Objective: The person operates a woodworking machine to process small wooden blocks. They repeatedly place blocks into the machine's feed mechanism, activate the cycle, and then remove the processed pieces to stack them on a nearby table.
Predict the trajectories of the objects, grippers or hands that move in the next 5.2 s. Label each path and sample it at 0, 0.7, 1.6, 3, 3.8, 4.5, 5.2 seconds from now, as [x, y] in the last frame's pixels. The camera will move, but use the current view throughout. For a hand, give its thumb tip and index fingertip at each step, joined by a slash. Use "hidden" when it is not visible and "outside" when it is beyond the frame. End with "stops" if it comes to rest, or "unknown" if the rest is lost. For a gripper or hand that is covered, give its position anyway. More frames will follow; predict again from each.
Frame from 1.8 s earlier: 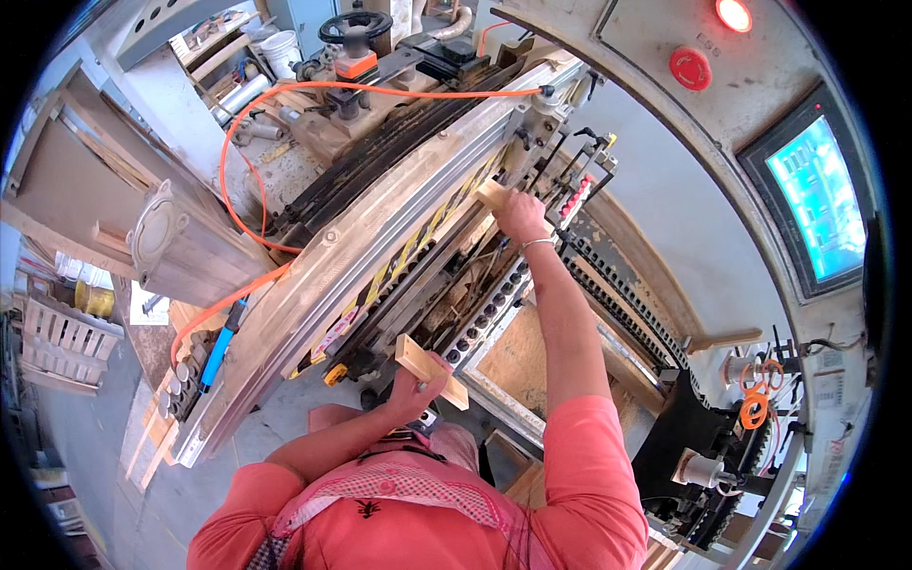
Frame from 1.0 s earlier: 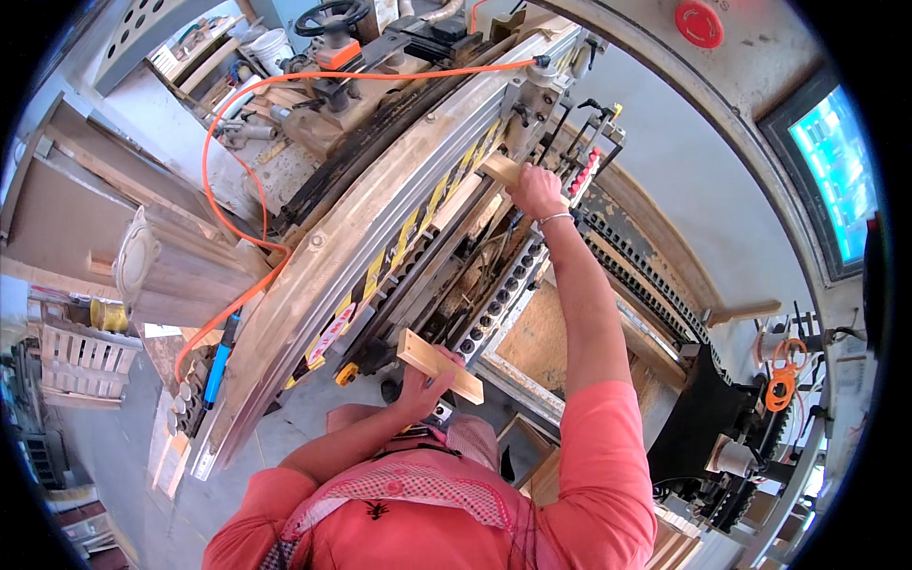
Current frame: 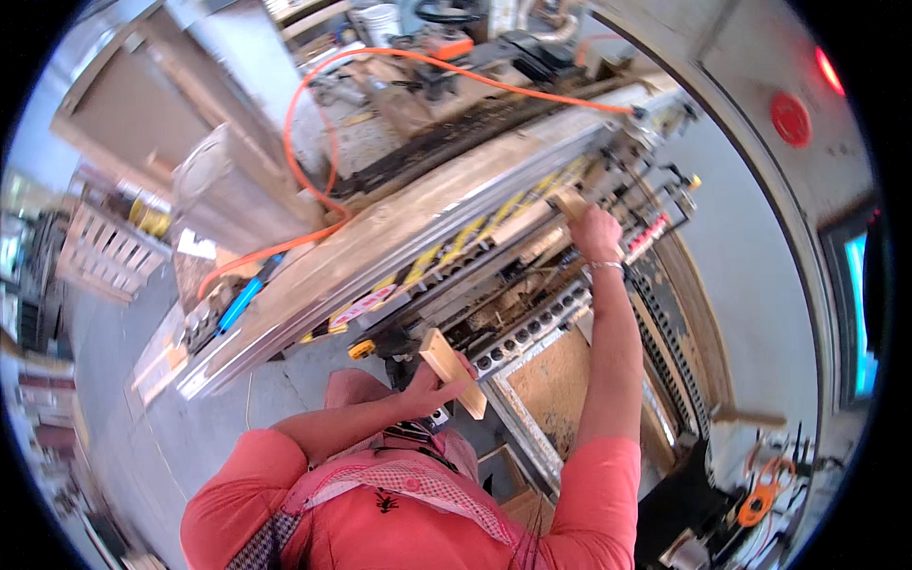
small wooden block: [452, 372] [308, 393] [262, 281] hidden hidden hidden hidden
small wooden block: [580, 214] [588, 211] [590, 228] [590, 228] [590, 228] [588, 247] [454, 364]
small wooden block: hidden hidden hidden outside [582, 223] [576, 253] [589, 223]
left hand: [464, 385]/[467, 369] [291, 382]/[299, 376] [255, 281]/[259, 280] [303, 365]/[307, 357] [385, 389]/[393, 379] [497, 349]/[501, 322] [463, 359]/[467, 364]
right hand: [570, 223]/[587, 220] [583, 211]/[602, 197] [546, 408]/[555, 403] outside [598, 247]/[613, 246] [589, 282]/[607, 271] [586, 243]/[602, 236]

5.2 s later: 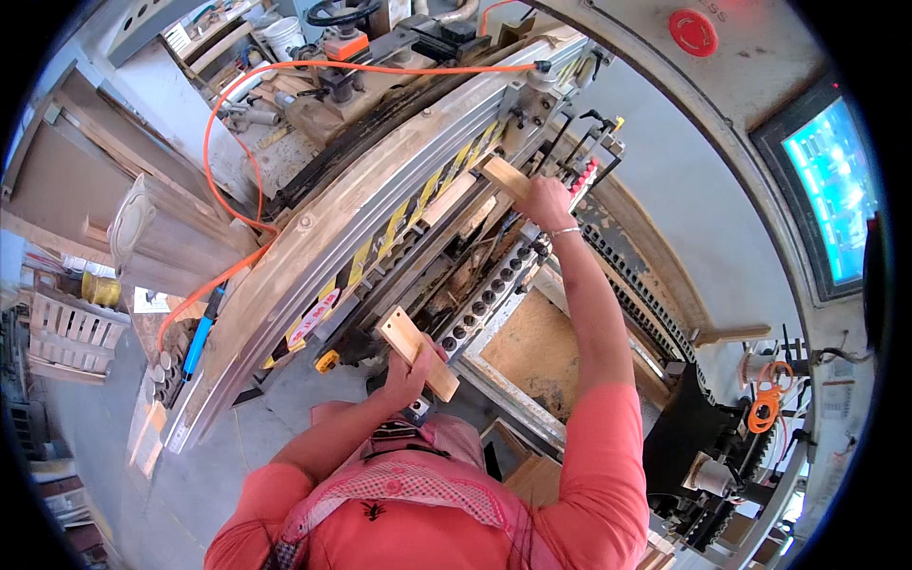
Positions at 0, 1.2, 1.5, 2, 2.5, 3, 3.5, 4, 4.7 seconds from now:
small wooden block: [418, 353] [425, 350] [421, 351] [421, 351] [422, 352] [410, 360] [315, 419] [196, 348] [211, 320]
small wooden block: [519, 187] [513, 181] [508, 180] [504, 178] [506, 179] [507, 177] [518, 174] [533, 189] [539, 197]
left hand: [426, 347]/[432, 351] [436, 347]/[440, 349] [432, 348]/[437, 354] [432, 352]/[435, 347] [431, 349]/[438, 354] [421, 355]/[429, 355] [320, 411]/[324, 400] [189, 347]/[198, 344] [207, 323]/[220, 321]
right hand: [520, 206]/[535, 195] [507, 197]/[529, 188] [503, 196]/[524, 188] [497, 191]/[517, 186] [503, 190]/[516, 185] [499, 187]/[519, 181] [508, 184]/[528, 177] [525, 217]/[532, 189] [574, 320]/[589, 318]

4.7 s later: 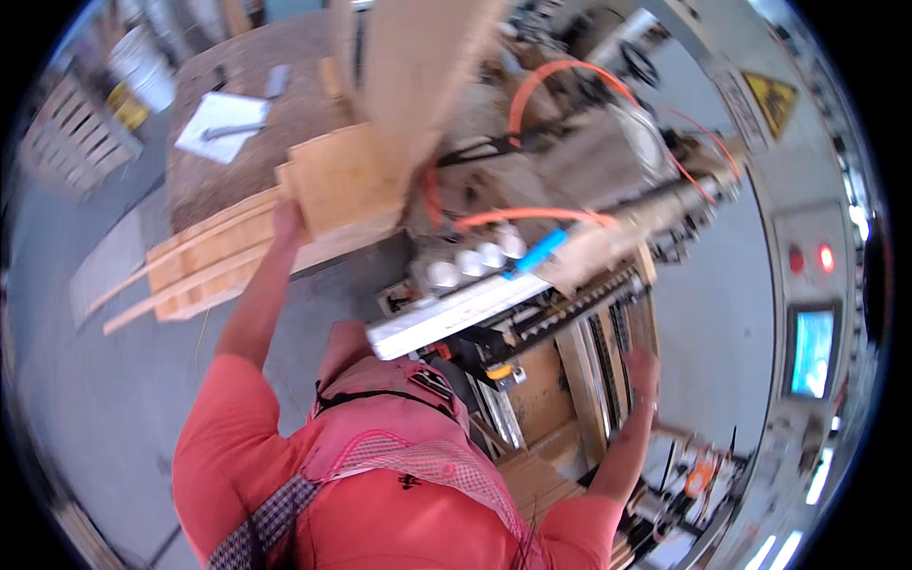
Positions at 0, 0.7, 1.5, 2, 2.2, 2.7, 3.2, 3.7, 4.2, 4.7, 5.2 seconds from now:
small wooden block: [644, 262] [628, 239] [623, 234] [620, 235] [619, 235] [619, 235] [620, 235] [618, 233] [620, 234] [625, 243] [634, 245]
left hand: [283, 196]/[299, 203] [464, 353]/[467, 338] [530, 339]/[540, 326] [529, 338]/[538, 323] [529, 338]/[538, 323] [530, 341]/[539, 324] [530, 340]/[538, 323] [529, 342]/[538, 323] [526, 344]/[535, 323] [531, 342]/[543, 335] [543, 350]/[553, 350]
right hand: [626, 355]/[634, 358] [624, 244]/[637, 242] [618, 243]/[627, 243] [614, 246]/[625, 246] [612, 244]/[623, 246] [620, 244]/[621, 243] [619, 245]/[623, 245] [614, 243]/[622, 242] [619, 245]/[620, 243] [619, 241]/[625, 237] [565, 433]/[574, 433]

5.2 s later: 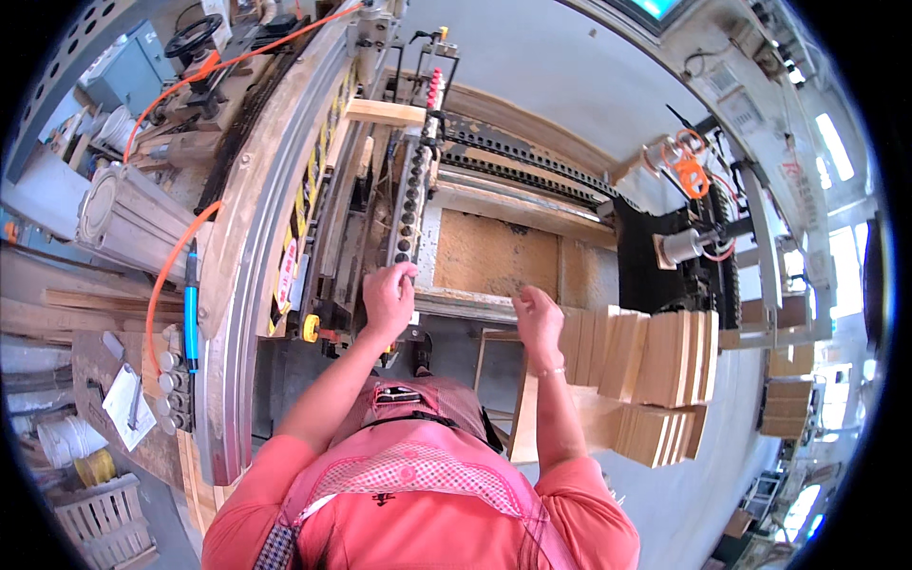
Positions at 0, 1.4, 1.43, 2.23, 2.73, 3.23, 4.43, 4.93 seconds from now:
small wooden block: [386, 113] [386, 113] [386, 113] [386, 113] [401, 162] [402, 258] [406, 261] [397, 263]
small wooden block: hidden [546, 270] [534, 258] [372, 121] [396, 180] [388, 113] [377, 113] [374, 112]
left hand: [406, 278]/[412, 269] [402, 274]/[406, 264] [402, 274]/[406, 265] [399, 285]/[403, 276] [408, 226]/[394, 209] [410, 256]/[409, 251] [415, 264]/[414, 259] [403, 266]/[404, 261]
right hand: [517, 300]/[526, 291] [554, 291]/[566, 280] [544, 278]/[556, 266] [391, 128]/[397, 116] [433, 182]/[425, 164] [405, 129]/[410, 112] [383, 127]/[394, 113] [387, 121]/[392, 113]

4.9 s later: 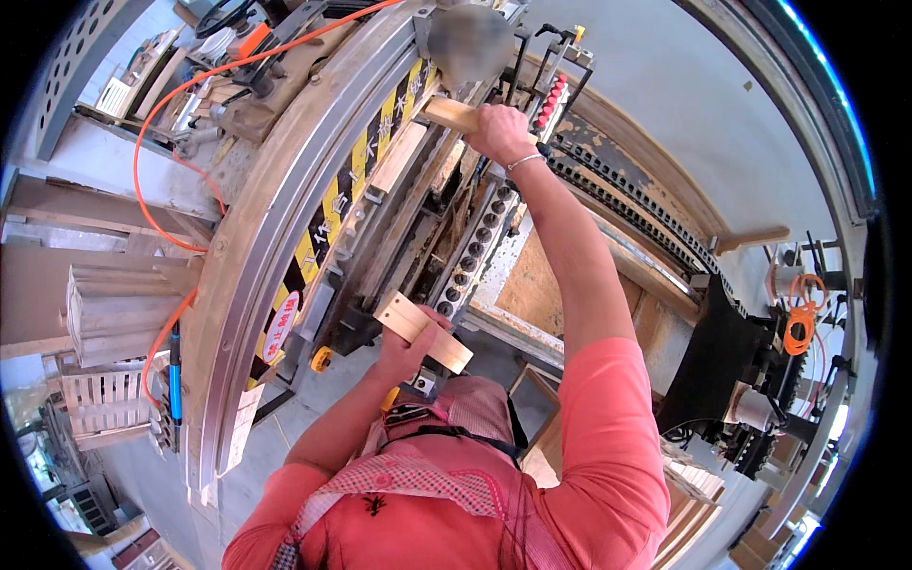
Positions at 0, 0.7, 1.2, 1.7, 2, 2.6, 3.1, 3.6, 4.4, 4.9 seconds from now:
left hand: [434, 330]/[438, 323] [437, 325]/[440, 320] [437, 324]/[441, 321] [413, 307]/[431, 314] [422, 309]/[426, 293] [423, 313]/[430, 297] [416, 313]/[432, 309] stops

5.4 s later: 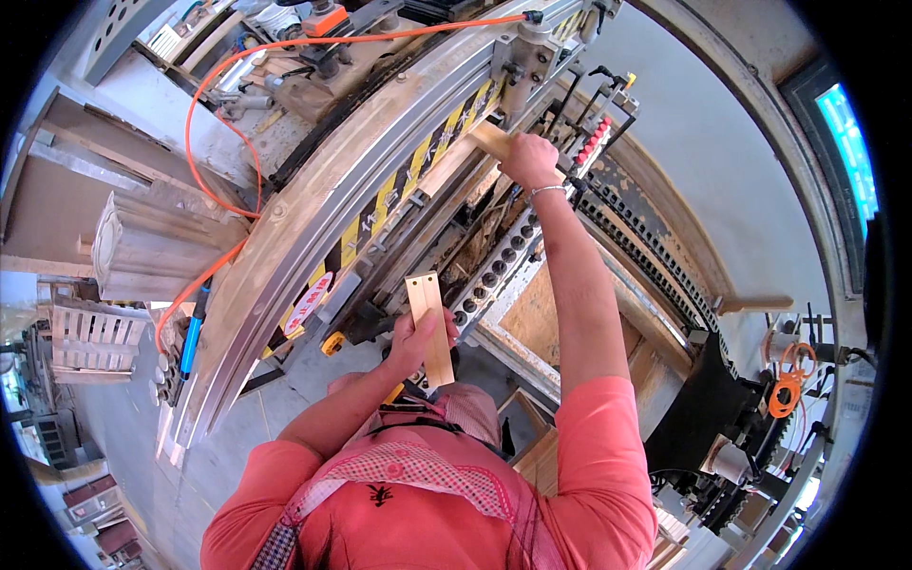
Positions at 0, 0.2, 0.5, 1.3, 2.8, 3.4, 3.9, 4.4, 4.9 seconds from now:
small wooden block: [430, 329] [431, 329] [430, 330] [432, 331] [215, 318] [213, 303] hidden hidden hidden
small wooden block: hidden hidden hidden hidden hidden hidden hidden [601, 519] [585, 279]
left hand: [431, 311]/[448, 316] [432, 313]/[448, 317] [432, 315]/[449, 318] [436, 315]/[450, 319] [200, 311]/[205, 305] [211, 296]/[208, 293] [273, 384]/[269, 367] [316, 393]/[315, 373] [370, 378]/[372, 361]
right hand: [508, 162]/[517, 153] [508, 159]/[514, 153] [508, 156]/[510, 152] [505, 157]/[509, 152] [484, 319]/[493, 303] [479, 388]/[490, 375] [602, 498]/[618, 505] [597, 513]/[605, 526] [582, 314]/[601, 309]

